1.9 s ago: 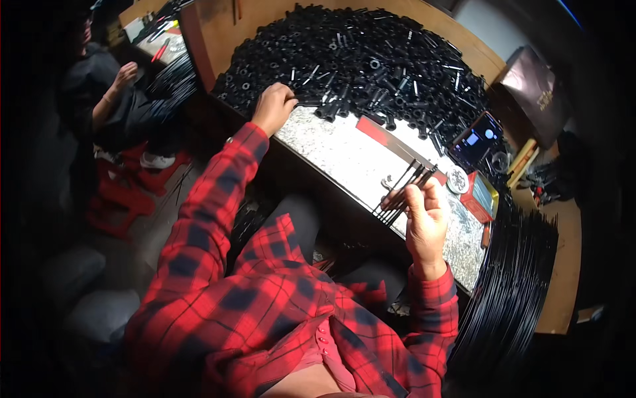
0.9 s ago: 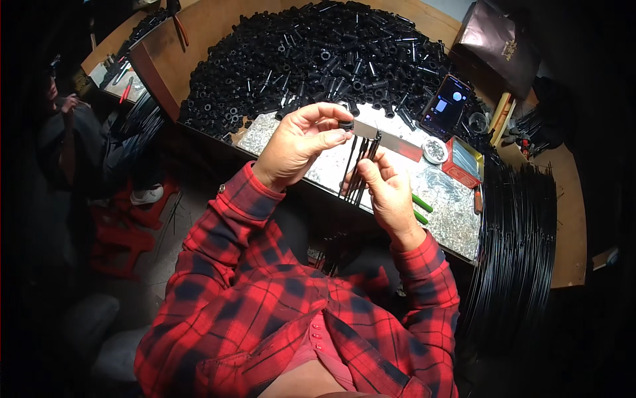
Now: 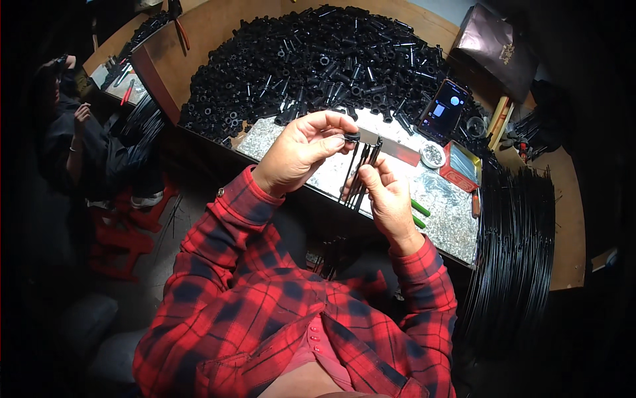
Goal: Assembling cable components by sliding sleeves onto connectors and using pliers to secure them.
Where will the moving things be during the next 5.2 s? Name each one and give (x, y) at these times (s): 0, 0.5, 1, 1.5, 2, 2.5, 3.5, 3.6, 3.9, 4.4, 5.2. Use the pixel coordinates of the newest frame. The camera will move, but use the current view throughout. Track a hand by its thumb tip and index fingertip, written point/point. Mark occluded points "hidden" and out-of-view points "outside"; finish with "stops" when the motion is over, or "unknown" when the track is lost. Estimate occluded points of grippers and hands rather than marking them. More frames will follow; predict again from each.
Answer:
black plastic sleeve: (351, 137) (353, 140) (353, 146) (352, 145) (353, 148) (354, 153) (326, 164) (326, 164) (316, 173) (309, 184) (288, 188)
bundle of thin black rods: (360, 175) (358, 177) (354, 179) (349, 177) (346, 194) (344, 203) (333, 178) (332, 179) hidden hidden (319, 224)
green-handled pliers: (416, 212) (416, 212) (416, 212) (416, 212) (416, 212) (416, 212) (416, 212) (416, 212) (416, 212) (416, 212) (399, 193)
left hand: (341, 140)/(353, 126) (349, 152)/(359, 130) (351, 151)/(360, 135) (344, 147)/(354, 134) (340, 151)/(352, 137) (342, 152)/(360, 140) (324, 172)/(332, 151) (323, 175)/(332, 154) (322, 178)/(325, 164) (316, 191)/(320, 167) (306, 189)/(303, 193)
right hand: (364, 168)/(354, 163) (360, 170)/(352, 167) (356, 172)/(347, 170) (353, 168)/(341, 168) (353, 168)/(338, 175) (351, 173)/(336, 180) (326, 187)/(334, 187) (325, 187)/(333, 188) (318, 189)/(329, 192) (310, 200)/(323, 204) (382, 204)/(395, 199)

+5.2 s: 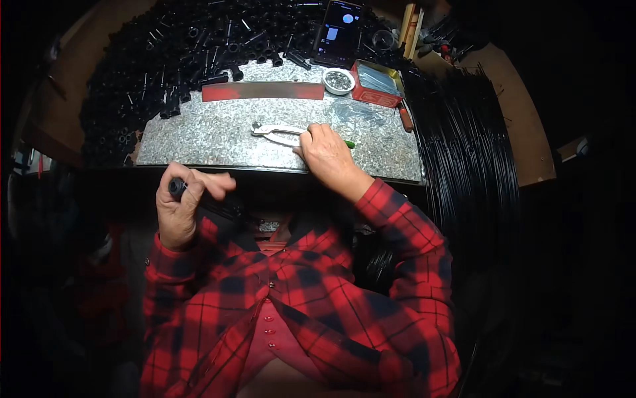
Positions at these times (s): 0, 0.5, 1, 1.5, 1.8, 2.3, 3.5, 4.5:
black plastic sleeve: (177, 187) (209, 187) (213, 192) (213, 204) (218, 220) (217, 216) (219, 208) (201, 206)
green-handled pliers: (296, 137) (278, 161) (264, 166) (261, 204) (275, 247) (275, 244) (259, 219) (327, 82)
left hand: (195, 179)/(195, 184) (240, 198)/(218, 171) (251, 196)/(226, 169) (251, 221)/(231, 197) (248, 250)/(242, 215) (251, 246)/(241, 220) (256, 242)/(237, 196) (240, 228)/(215, 178)
right hand: (296, 153)/(308, 142) (300, 160)/(312, 152) (284, 160)/(293, 151) (292, 210)/(291, 197) (296, 270)/(285, 252) (299, 262)/(295, 251) (302, 230)/(280, 215) (349, 92)/(349, 88)

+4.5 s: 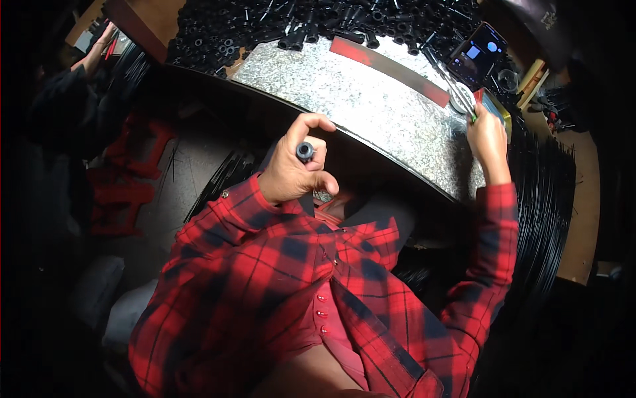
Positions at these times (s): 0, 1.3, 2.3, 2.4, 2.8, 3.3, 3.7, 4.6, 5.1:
black plastic sleeve: (304, 151) (289, 138) (315, 161) (315, 160) (314, 164) (317, 161) (316, 162) (316, 156) (318, 157)
green-handled pliers: (460, 98) (458, 75) (344, 149) (339, 151) (324, 155) (339, 141) (322, 150) (357, 142) (366, 156)
left hand: (338, 193)/(329, 130) (331, 167)/(312, 114) (345, 203)/(342, 142) (345, 203)/(344, 144) (344, 206)/(341, 135) (349, 202)/(342, 132) (349, 204)/(341, 132) (347, 196)/(339, 123) (353, 197)/(341, 125)
right hand: (473, 117)/(474, 113) (470, 98)/(472, 97) (333, 170)/(341, 161) (332, 170)/(341, 162) (336, 173)/(343, 164) (332, 168)/(345, 164) (332, 170)/(347, 165) (332, 160)/(334, 156) (334, 166)/(333, 157)

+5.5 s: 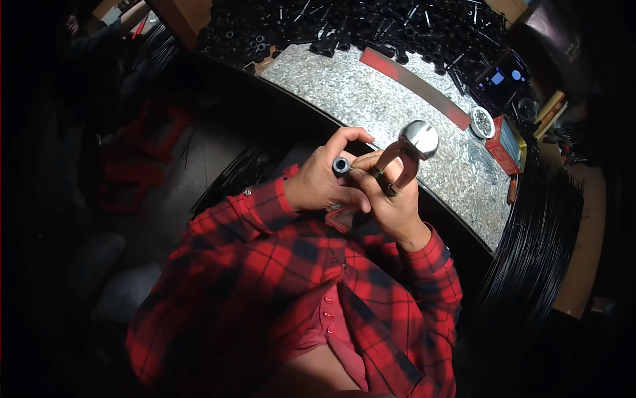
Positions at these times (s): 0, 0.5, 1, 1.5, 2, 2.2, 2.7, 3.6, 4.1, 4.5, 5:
black plastic sleeve: (341, 165) (343, 167) (338, 163) (306, 144) (306, 137) (309, 138) (322, 144) (325, 150) (322, 151) (316, 149) (315, 153)
green-handled pliers: (397, 167) (401, 170) (389, 185) (370, 128) (366, 176) (370, 176) (382, 176) (393, 175) (389, 175) (382, 178) (384, 193)
left hand: (369, 211)/(367, 140) (372, 212)/(371, 141) (368, 210)/(367, 140) (338, 183)/(335, 118) (347, 172)/(337, 123) (348, 171)/(342, 133) (362, 181)/(352, 141) (368, 187)/(347, 140) (365, 186)/(343, 139) (359, 185)/(340, 134) (354, 196)/(344, 137)
right hand: (358, 176)/(357, 170) (361, 176)/(361, 170) (351, 180)/(357, 168) (337, 167)/(353, 147) (388, 197)/(380, 154) (391, 193)/(383, 153) (406, 191)/(395, 155) (417, 186)/(401, 148) (417, 186)/(397, 147) (409, 188)/(391, 148) (413, 208)/(395, 172)

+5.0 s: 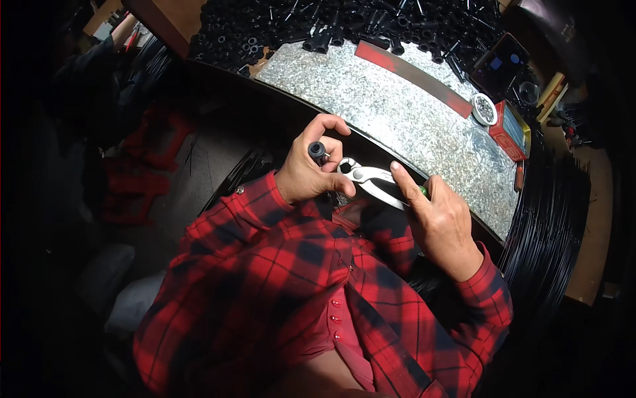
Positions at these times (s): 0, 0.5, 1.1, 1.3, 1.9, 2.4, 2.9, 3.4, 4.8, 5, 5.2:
black plastic sleeve: (316, 151) (324, 163) hidden hidden hidden hidden hidden hidden hidden hidden hidden
green-handled pliers: (390, 187) (381, 194) (468, 163) (476, 169) stops
bundle of thin black rods: hidden hidden hidden hidden hidden hidden hidden (598, 218) (416, 62) (438, 68) (434, 81)
left hand: (358, 193)/(344, 133) (360, 189)/(358, 149) (128, 46)/(144, 32) (120, 49)/(132, 42) (259, 122)/(257, 122) (276, 123)/(272, 118) (289, 130)/(287, 122) (295, 138)/(295, 125) (425, 57)/(432, 53) (450, 47)/(461, 43) (457, 66)/(469, 61)
right hand: (419, 201)/(399, 165) (410, 212)/(389, 171) (468, 171)/(489, 153) (546, 201)/(553, 199) (567, 245)/(568, 248) (568, 246)/(570, 249) (574, 243)/(572, 243) (593, 247)/(593, 246) (440, 200)/(450, 185) (431, 209)/(428, 203) (410, 182)/(403, 185)

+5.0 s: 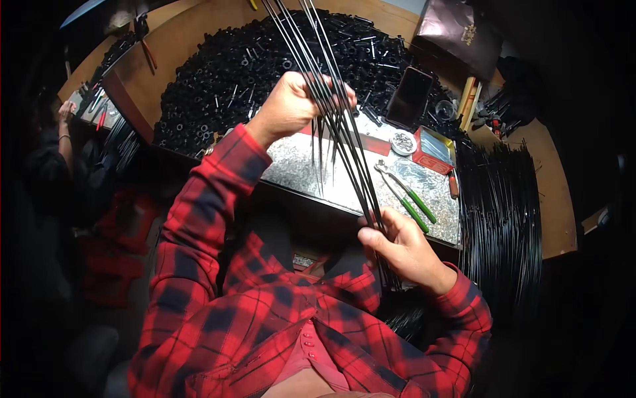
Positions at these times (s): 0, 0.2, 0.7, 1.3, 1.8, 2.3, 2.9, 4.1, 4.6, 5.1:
bundle of thin black rods: (338, 124) (346, 134) (331, 177) (337, 183) (337, 181) (341, 181) (340, 177) (339, 167) stops
left hand: (345, 105)/(353, 98) (359, 117)/(369, 108) (324, 220)/(349, 185) (330, 211)/(347, 182) (334, 219)/(348, 175) (337, 218)/(350, 177) (338, 212)/(350, 173) (335, 218)/(348, 173) stops
right hand: (362, 233)/(361, 230) (349, 222)/(345, 226) (327, 229)/(326, 224) (337, 229)/(338, 221) (341, 215)/(339, 209) (342, 216)/(340, 206) (350, 214)/(351, 199) (448, 155)/(448, 154) (449, 149)/(448, 144) (376, 137)/(370, 126)

